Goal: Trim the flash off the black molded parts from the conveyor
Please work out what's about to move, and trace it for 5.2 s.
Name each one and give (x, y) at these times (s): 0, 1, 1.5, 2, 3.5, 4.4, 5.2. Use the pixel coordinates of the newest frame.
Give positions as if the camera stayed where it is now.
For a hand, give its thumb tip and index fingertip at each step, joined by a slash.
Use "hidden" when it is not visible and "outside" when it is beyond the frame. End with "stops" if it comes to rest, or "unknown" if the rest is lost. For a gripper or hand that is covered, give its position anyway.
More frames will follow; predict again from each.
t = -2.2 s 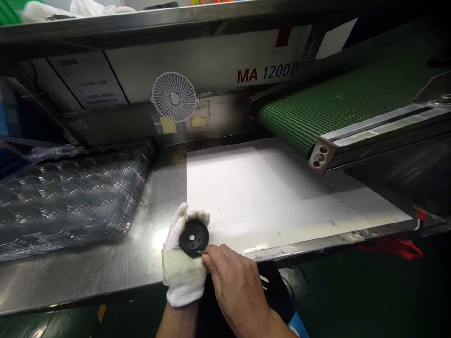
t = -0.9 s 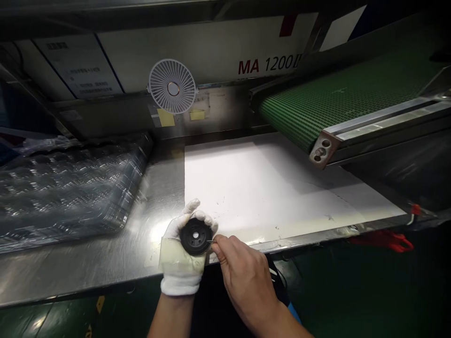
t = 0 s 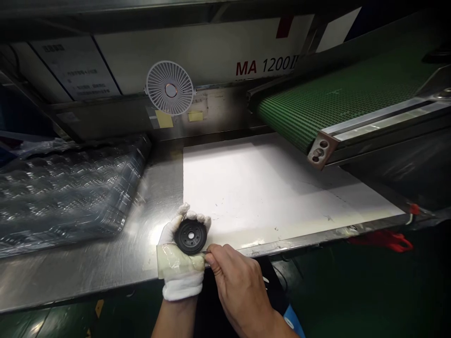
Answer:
black round molded disc: (191, 236) (195, 235) (208, 242) (205, 245) (203, 253) (205, 256) hidden
white utility knife: (206, 253) hidden hidden (274, 269) (263, 253) (258, 251) (269, 239)
left hand: (181, 216)/(184, 209) (183, 222)/(188, 202) (195, 219)/(210, 215) (195, 220)/(205, 218) (198, 226)/(203, 225) (200, 230)/(202, 227) unknown

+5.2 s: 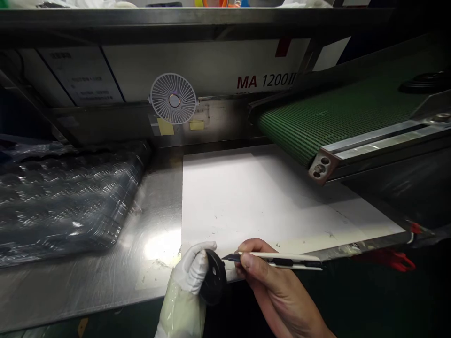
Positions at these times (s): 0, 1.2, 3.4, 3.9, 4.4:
black round molded disc: hidden (210, 274) (196, 252) (155, 196) (116, 244)
white utility knife: (273, 260) (279, 282) (251, 244) stops
right hand: (245, 253)/(241, 253) (243, 275)/(242, 272) unknown

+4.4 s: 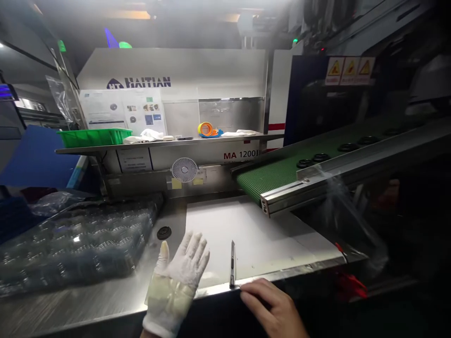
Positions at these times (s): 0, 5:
left hand: (164, 246)/(190, 232) (178, 220)/(175, 219)

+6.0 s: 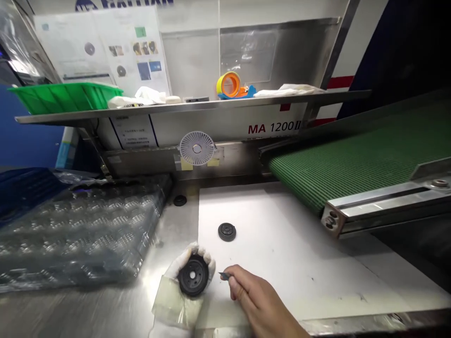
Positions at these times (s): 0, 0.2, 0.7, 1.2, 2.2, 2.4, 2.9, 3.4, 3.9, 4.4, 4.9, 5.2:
white utility knife: (226, 276) (217, 287) (216, 307) (217, 309) (208, 316) (206, 321) (205, 319) (208, 317) (210, 321) (218, 313) (216, 313) (209, 324)
black round molded disc: (193, 275) (198, 287) (198, 305) (199, 307) (193, 306) (194, 303) (194, 303) (195, 302) (199, 301) (199, 309) (198, 309) (198, 304)
left hand: (192, 253)/(193, 246) (195, 258)/(195, 253) (193, 273)/(192, 267) (196, 280)/(199, 262) (190, 271)/(191, 264) (188, 274)/(190, 260) (187, 273)/(186, 265) (191, 270)/(191, 265) (195, 271)/(194, 263) (195, 279)/(198, 267) (192, 274)/(193, 266) (192, 278)/(192, 261)
right hand: (231, 277)/(229, 292) (222, 286)/(227, 307) (219, 309)/(222, 327) (220, 311)/(223, 330) (213, 319)/(214, 337) (211, 324)/outside (211, 323)/outside (214, 322)/outside (217, 322)/outside (224, 318)/(224, 335) (221, 320)/(220, 337) (216, 327)/outside

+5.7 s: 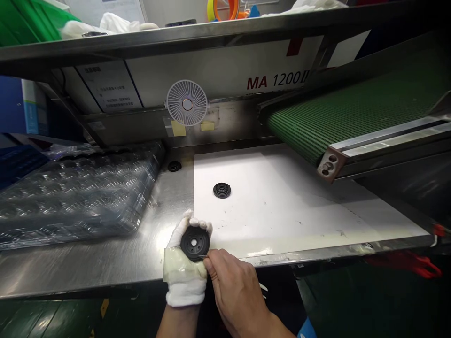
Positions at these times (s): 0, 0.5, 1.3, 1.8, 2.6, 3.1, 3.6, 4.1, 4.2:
white utility knife: (206, 256) (205, 258) (227, 265) (248, 261) (257, 250) (257, 253) (264, 260) (268, 279) (268, 265)
black round molded disc: (195, 243) (195, 243) (191, 243) (196, 249) (207, 291) (204, 291) (203, 285) (208, 284) (210, 283)
left hand: (189, 220)/(189, 214) (189, 221)/(188, 216) (184, 224)/(186, 216) (188, 234)/(198, 227) (205, 246)/(224, 270) (204, 245)/(222, 273) (204, 243)/(223, 264) (210, 245)/(222, 256) (210, 245)/(221, 253)
right hand: (211, 258)/(209, 270) (211, 259)/(211, 270) (216, 264)/(230, 272) (234, 281)/(251, 269) (234, 267)/(242, 269) (232, 262)/(239, 267) (242, 274)/(249, 277) (246, 291)/(255, 291) (245, 280)/(253, 282)

